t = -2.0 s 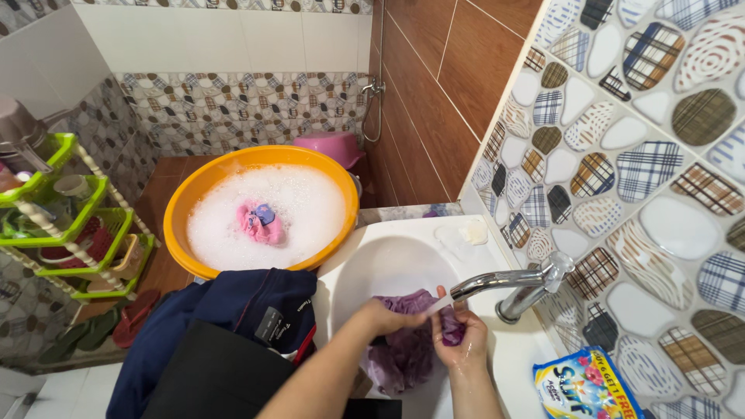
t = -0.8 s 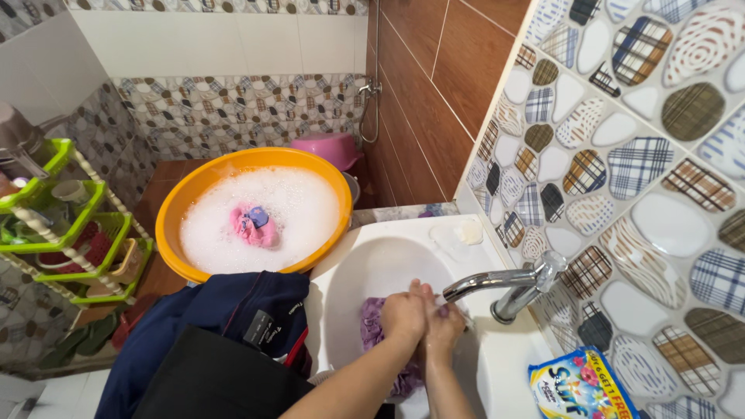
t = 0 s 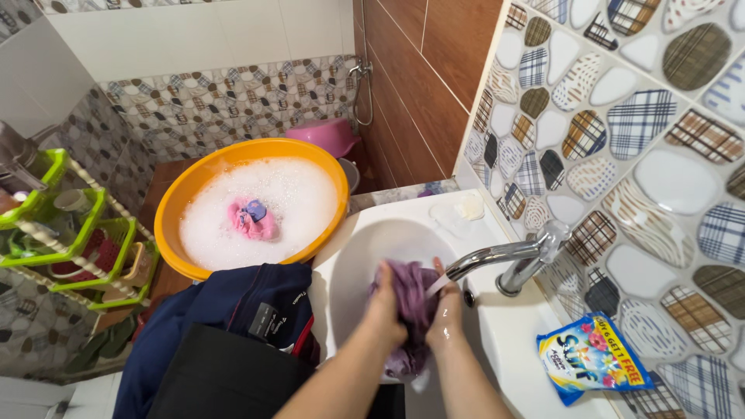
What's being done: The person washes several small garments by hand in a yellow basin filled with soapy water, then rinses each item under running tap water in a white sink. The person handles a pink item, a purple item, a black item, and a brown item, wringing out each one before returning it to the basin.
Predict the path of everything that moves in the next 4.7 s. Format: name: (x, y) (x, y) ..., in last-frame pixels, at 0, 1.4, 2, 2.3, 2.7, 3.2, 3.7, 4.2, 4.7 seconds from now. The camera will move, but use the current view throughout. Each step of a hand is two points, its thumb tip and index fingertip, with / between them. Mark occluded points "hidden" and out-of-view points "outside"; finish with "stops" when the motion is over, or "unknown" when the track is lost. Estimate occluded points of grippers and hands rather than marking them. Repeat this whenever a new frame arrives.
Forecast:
purple garment with black waistband: (411, 312) (440, 311) (433, 307) (404, 315) (394, 316) (425, 312) (396, 316) (409, 323) (411, 314)
left hand: (381, 261)/(416, 271) (436, 305)/(431, 272) (377, 252)/(401, 246) (408, 276)/(421, 293) (427, 277)/(425, 289) (382, 258)/(395, 264) (428, 262)/(427, 281) (403, 253)/(409, 243) (399, 266)/(395, 262)
right hand: (447, 272)/(429, 265) (512, 291)/(480, 286) (519, 310)/(521, 287) (453, 289)/(448, 282) (448, 276)/(442, 286) (464, 284)/(446, 280) (456, 273)/(447, 284) (438, 273)/(430, 281) (449, 284)/(443, 266)

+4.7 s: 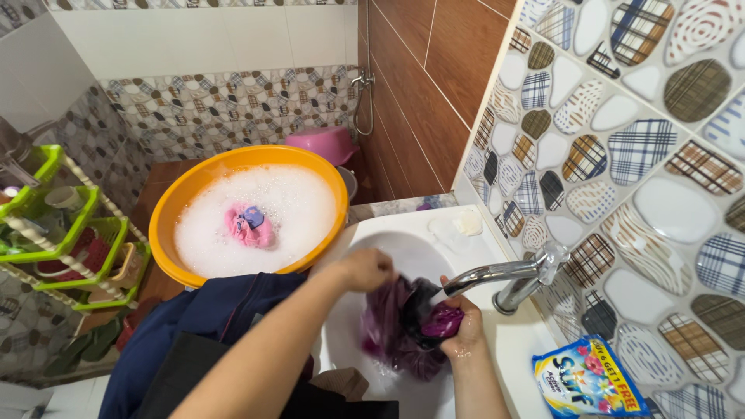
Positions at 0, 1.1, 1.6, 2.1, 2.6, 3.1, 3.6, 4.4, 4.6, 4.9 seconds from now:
purple garment with black waistband: (409, 326) (417, 324) (408, 308) (407, 341) (411, 317) (411, 338) (410, 333) (398, 310) (401, 296) (413, 315)
left hand: (398, 277)/(394, 273) (411, 335)/(395, 311) (391, 230)/(392, 229) (410, 257)/(419, 286) (373, 237)/(396, 263) (440, 266)/(432, 284) (440, 291)/(422, 284) (409, 250)/(390, 267) (390, 233)/(397, 245) (419, 270)/(387, 301)
right hand: (448, 297)/(442, 278) (464, 293)/(451, 284) (454, 287)/(445, 277) (425, 283)/(427, 292) (458, 295)/(446, 276) (446, 283)/(437, 281) (463, 284)/(442, 274) (432, 301)/(421, 298) (435, 298)/(419, 294) (435, 290)/(409, 286)

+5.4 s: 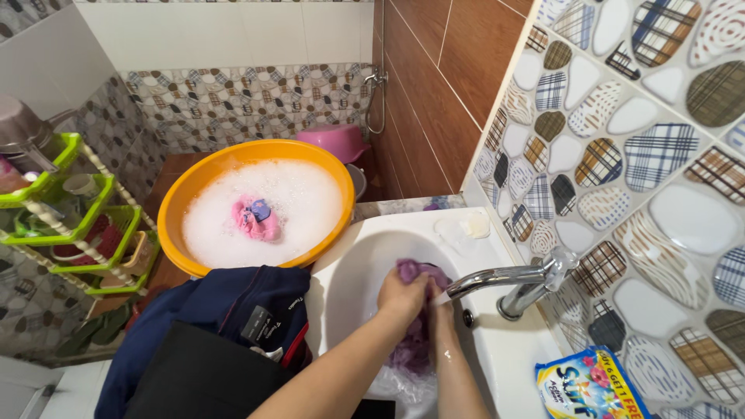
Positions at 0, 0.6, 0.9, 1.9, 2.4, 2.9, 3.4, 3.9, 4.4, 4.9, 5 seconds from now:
purple garment with black waistband: (417, 317) (419, 317) (418, 305) (417, 328) (409, 313) (401, 317) (419, 302) (408, 309) (414, 321) (422, 306) (420, 300)
left hand: (426, 273)/(409, 271) (435, 283)/(421, 310) (410, 257)/(427, 278) (420, 274)/(410, 284) (410, 253)/(383, 247) (447, 266)/(434, 283) (455, 318)/(424, 278) (406, 256)/(385, 278) (386, 265)/(390, 252) (313, 183)/(323, 176) (306, 186)/(312, 180)
right hand: (437, 282)/(427, 289) (444, 281)/(435, 285) (446, 284)/(428, 288) (439, 295)/(425, 296) (458, 283)/(436, 277) (451, 287)/(429, 297) (461, 288)/(427, 280) (463, 289)/(425, 291) (477, 316)/(459, 316) (548, 304)/(532, 290) (561, 325)/(533, 298)

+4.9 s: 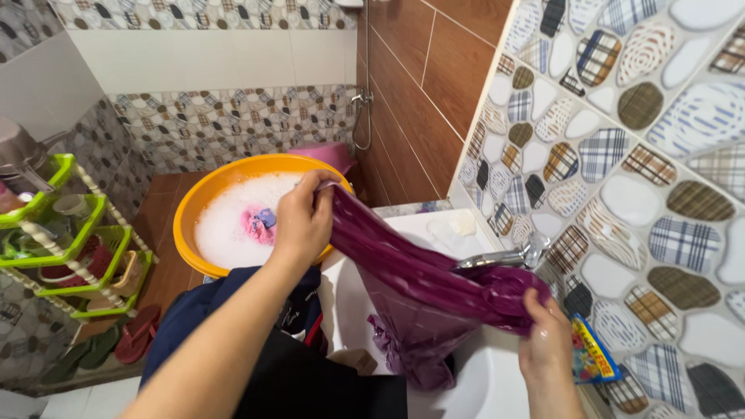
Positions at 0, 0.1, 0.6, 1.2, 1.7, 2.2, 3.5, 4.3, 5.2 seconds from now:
purple garment with black waistband: (425, 298) (423, 292) (412, 331) (421, 336) (411, 323) (416, 296) (423, 312) (427, 324) (414, 323)
left hand: (324, 193)/(332, 187) (317, 196)/(320, 191) (419, 280)/(422, 302) (450, 299)/(426, 303) (407, 271)/(412, 281) (408, 241)/(423, 245) (378, 288)/(383, 284) (398, 351)/(390, 349) (415, 292)/(410, 284)
right hand: (533, 290)/(519, 279) (546, 306)/(521, 286) (441, 307)/(434, 308) (450, 308)/(436, 303) (397, 350)/(416, 307) (387, 368)/(402, 316) (462, 321)/(450, 305) (471, 311)/(463, 297) (432, 299)/(413, 295)

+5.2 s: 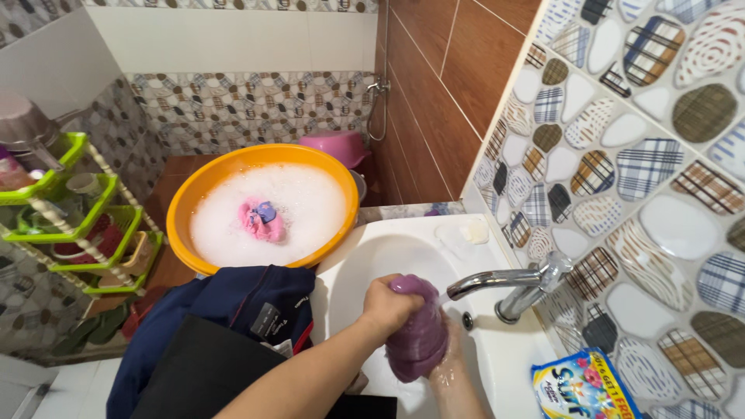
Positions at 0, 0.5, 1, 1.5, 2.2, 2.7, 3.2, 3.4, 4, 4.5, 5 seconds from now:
purple garment with black waistband: (417, 329) (431, 340) (422, 356) (440, 364) (311, 191) (305, 203) (297, 194) (291, 187) (288, 223) (275, 228) (275, 228)
left hand: (420, 298)/(416, 288) (449, 340)/(456, 327) outside/(463, 411) (446, 391)/(455, 386) (290, 198)/(292, 213) (271, 248)/(271, 228) (282, 271)/(285, 266) (279, 256)/(282, 248) (263, 267)/(262, 250) (270, 284)/(259, 281) (271, 289)/(257, 290)
right hand: (439, 305)/(419, 299) (429, 301)/(416, 304) (408, 345)/(408, 335) (409, 319)/(407, 320) (321, 157)/(335, 158) (332, 245)/(333, 240) (300, 117)/(300, 123) (290, 101)/(290, 108) (311, 255)/(307, 245) (307, 302)/(299, 285) (314, 317)/(303, 299)

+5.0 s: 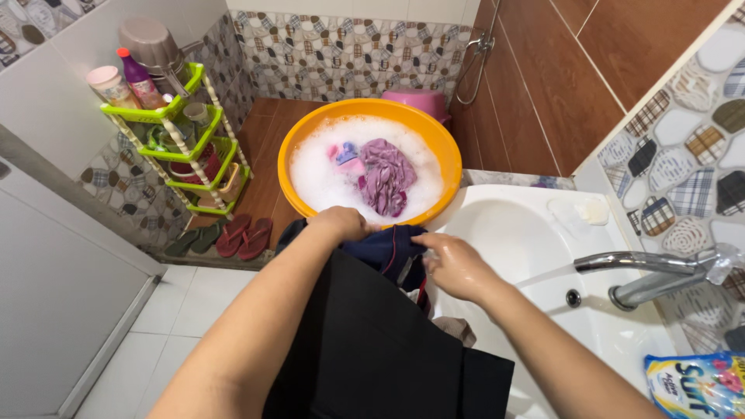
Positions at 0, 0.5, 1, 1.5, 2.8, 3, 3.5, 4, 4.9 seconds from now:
black garment: (378, 349) (371, 353) (560, 255) (495, 318) (505, 308) (495, 295) (511, 290) (498, 301) (500, 314)
left hand: (378, 232)/(362, 231) (379, 200)/(366, 205) (453, 160)/(483, 185) (520, 284)/(520, 264) (533, 241)/(522, 250) (513, 209)/(496, 236) (562, 269)/(517, 235) (553, 245)/(524, 253) (550, 269)/(548, 231)
right hand: (427, 261)/(416, 244) (437, 375)/(434, 329) (653, 228)/(657, 221) (534, 270)/(532, 264) (547, 255)/(550, 236) (528, 248)/(544, 241) (551, 257)/(542, 249) (538, 258)/(521, 262) (534, 260)/(524, 265)

